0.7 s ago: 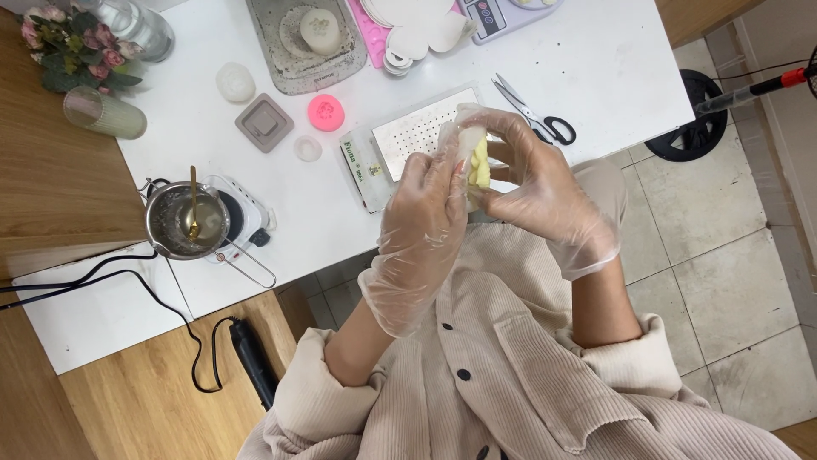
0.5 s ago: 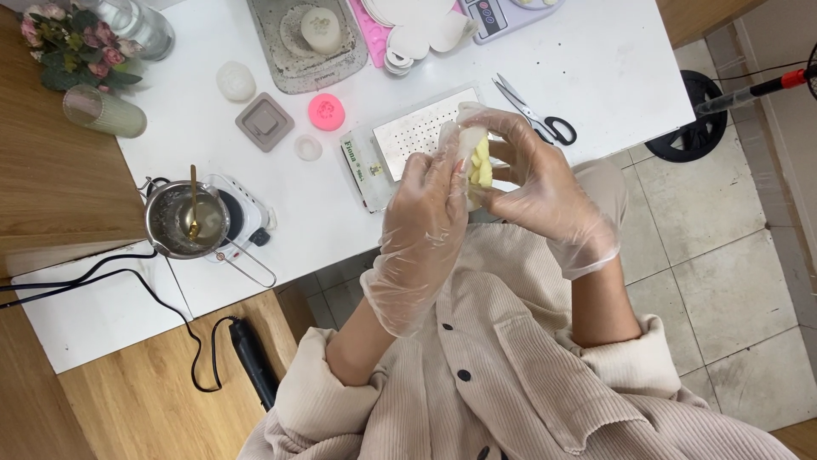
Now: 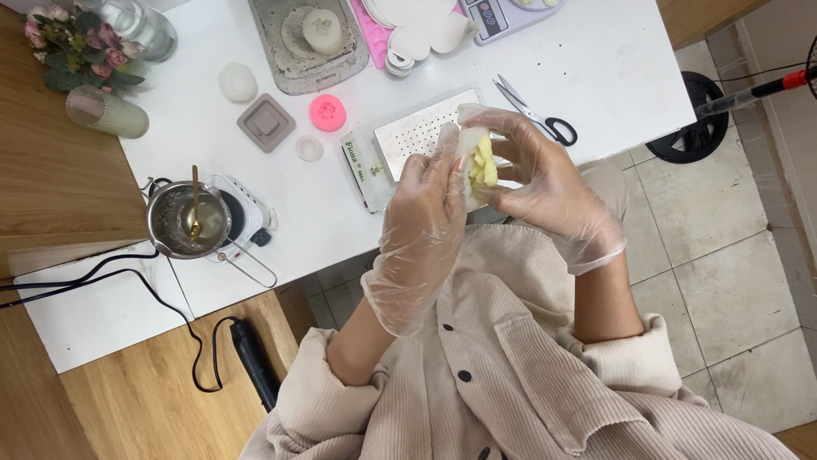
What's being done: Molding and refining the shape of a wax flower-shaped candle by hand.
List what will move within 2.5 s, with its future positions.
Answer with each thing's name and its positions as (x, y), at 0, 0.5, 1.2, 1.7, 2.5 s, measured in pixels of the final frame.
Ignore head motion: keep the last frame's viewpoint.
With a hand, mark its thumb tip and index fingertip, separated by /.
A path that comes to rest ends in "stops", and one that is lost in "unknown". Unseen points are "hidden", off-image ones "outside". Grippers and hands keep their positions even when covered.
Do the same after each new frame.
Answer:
translucent silicone flower mold: (467, 158) (467, 158) (463, 151) (443, 157) (436, 142)
yellow wax flower candle: (483, 164) (484, 163) (484, 158) (468, 177) (450, 153)
left hand: (459, 166)/(451, 125) (454, 169)/(449, 127) (465, 168)/(446, 122) (462, 155)/(436, 115) (415, 155)/(418, 130)
right hand: (487, 197)/(475, 118) (496, 196)/(477, 121) (468, 193)/(469, 111) (468, 221)/(450, 121) (438, 186)/(485, 107)

